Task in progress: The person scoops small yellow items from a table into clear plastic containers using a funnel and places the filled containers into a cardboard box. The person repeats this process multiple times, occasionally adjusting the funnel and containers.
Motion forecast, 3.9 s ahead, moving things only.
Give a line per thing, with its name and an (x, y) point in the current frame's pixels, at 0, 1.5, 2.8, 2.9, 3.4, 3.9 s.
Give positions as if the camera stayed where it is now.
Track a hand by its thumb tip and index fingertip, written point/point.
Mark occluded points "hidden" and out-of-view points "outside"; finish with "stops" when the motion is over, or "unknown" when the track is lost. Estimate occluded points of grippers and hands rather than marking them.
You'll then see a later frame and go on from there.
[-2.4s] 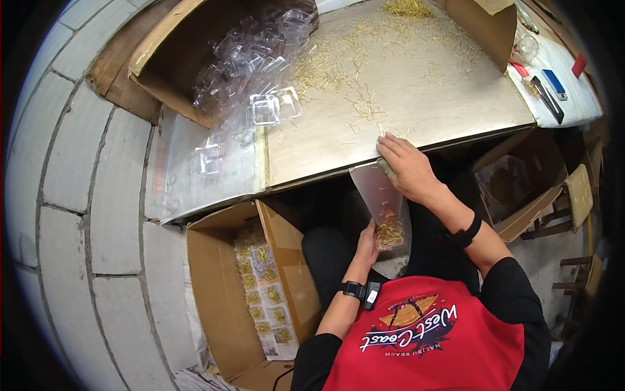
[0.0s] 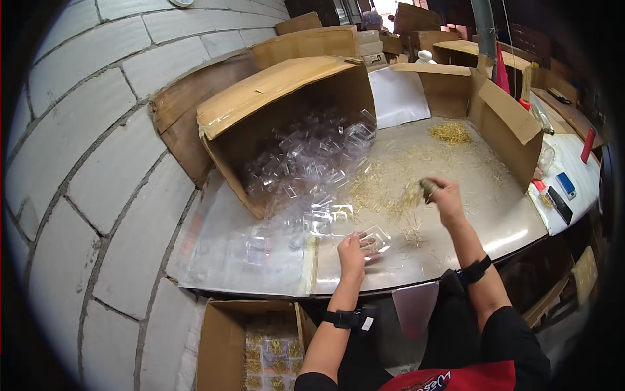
clear plastic clamshell container: (369, 243) (381, 351) (409, 344) (410, 344) (403, 355) (402, 352)
left hand: (358, 233)/(366, 234) (375, 338)/(385, 339) (396, 328)/(408, 329) (395, 329)/(407, 330) (391, 338)/(405, 345) (402, 342)/(402, 339)
right hand: (421, 183)/(417, 184) (452, 223)/(448, 217) (418, 339)/(412, 333) (416, 340)/(411, 334) (417, 345)/(414, 340) (417, 342)/(415, 338)

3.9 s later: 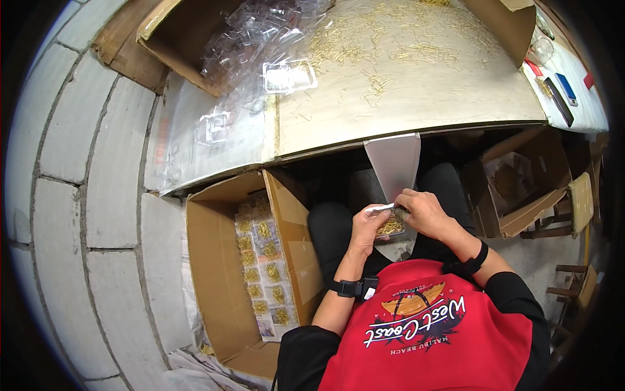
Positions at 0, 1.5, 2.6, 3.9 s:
clear plastic clamshell container: (389, 224) (380, 217) (376, 220) (398, 217)
left hand: (388, 212)/(388, 208) (366, 205)/(379, 203) (371, 212)/(374, 208) (384, 199)/(395, 200)
right hand: (404, 212)/(401, 206) (395, 230)/(393, 219) (391, 195)/(385, 186) (398, 149)/(388, 129)

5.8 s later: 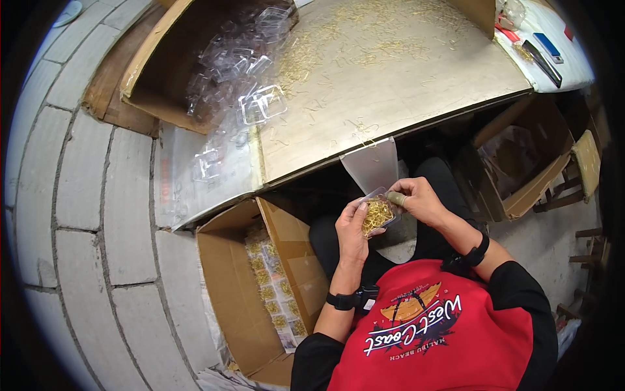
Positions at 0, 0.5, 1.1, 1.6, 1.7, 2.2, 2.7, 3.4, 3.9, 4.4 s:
left hand: (362, 204)/(368, 200) (367, 204)/(371, 199) (357, 202)/(364, 198) (367, 205)/(364, 199) (368, 206)/(365, 200) (373, 206)/(375, 201) (354, 205)/(367, 199) (360, 207)/(372, 199) (360, 221)/(363, 195) (361, 213)/(362, 201)
right hand: (389, 196)/(388, 198) (393, 203)/(387, 194) (388, 208)/(382, 186) (395, 204)/(394, 199) (396, 205)/(392, 199) (388, 199)/(392, 196) (383, 229)/(370, 205) (376, 221)/(366, 199) (392, 202)/(388, 177) (385, 207)/(380, 181)

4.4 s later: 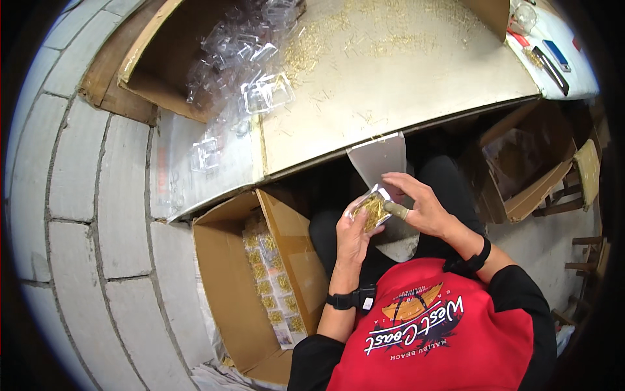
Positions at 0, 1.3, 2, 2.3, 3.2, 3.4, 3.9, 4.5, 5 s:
clear plastic clamshell container: (371, 210) (389, 227) (391, 203) (374, 200) (224, 294) (232, 293) (239, 297) (216, 303) (271, 331)
left hand: (366, 210)/(366, 197) (371, 203)/(387, 210) (363, 187)/(378, 186) (360, 186)/(367, 182) (238, 275)/(247, 265) (244, 275)/(253, 264) (251, 278)/(259, 266) (235, 294)/(242, 283) (277, 336)/(280, 331)
right hand: (391, 205)/(387, 177) (403, 204)/(397, 195) (402, 196)/(397, 180) (391, 212)/(380, 188) (304, 265)/(270, 244) (287, 283)/(248, 269) (282, 292)/(250, 278) (274, 268)/(249, 243) (345, 225)/(320, 208)

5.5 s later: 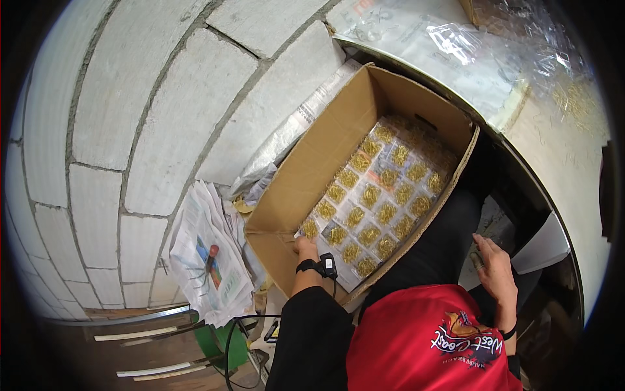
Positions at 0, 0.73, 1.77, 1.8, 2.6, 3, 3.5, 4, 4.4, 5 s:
clear plastic clamshell container: (549, 92) (549, 92) (548, 81) (550, 84) (467, 246) (495, 273) (492, 268) stops
left hand: (300, 231)/(300, 232) (296, 210)/(296, 208) (550, 106)/(546, 98) (553, 110)/(549, 103) (465, 235)/(472, 232) (505, 244)/(508, 258) (500, 243)/(500, 256) (495, 247)/(497, 254) stops
right hand: (477, 258)/(478, 235) (510, 264)/(513, 243) (573, 164)/(580, 150) (574, 172)/(581, 157) (576, 191)/(580, 176) (547, 241)/(560, 224) (578, 190)/(578, 179) (559, 197)/(566, 175) (560, 200)/(569, 184) (561, 197)/(569, 182)

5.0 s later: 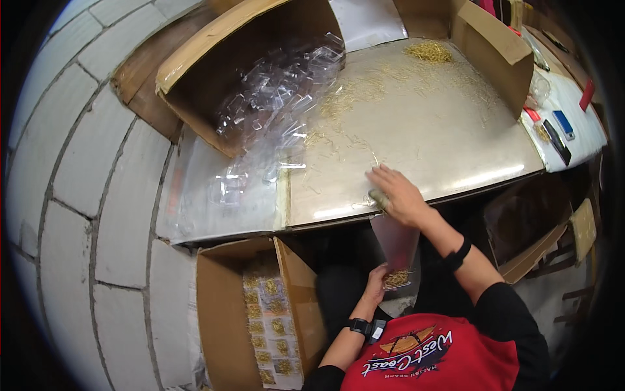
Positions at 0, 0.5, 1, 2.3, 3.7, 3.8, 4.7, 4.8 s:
clear plastic clamshell container: (395, 279) (401, 276) (399, 284) (388, 281) (383, 276) (382, 276) (380, 267) (377, 268)
left hand: (388, 265)/(397, 263) (386, 256)/(400, 260) (385, 266)/(399, 269) (381, 268)/(388, 266) (369, 261)/(380, 258) (370, 260)/(377, 256) (359, 257)/(375, 254) (354, 256)/(372, 254)
right hand: (374, 194)/(372, 174) (419, 264)/(412, 252) (412, 268)/(405, 257) (408, 265)/(404, 267) (392, 285)/(388, 261) (390, 285)/(386, 261) (412, 260)/(408, 241) (411, 262)/(407, 245)

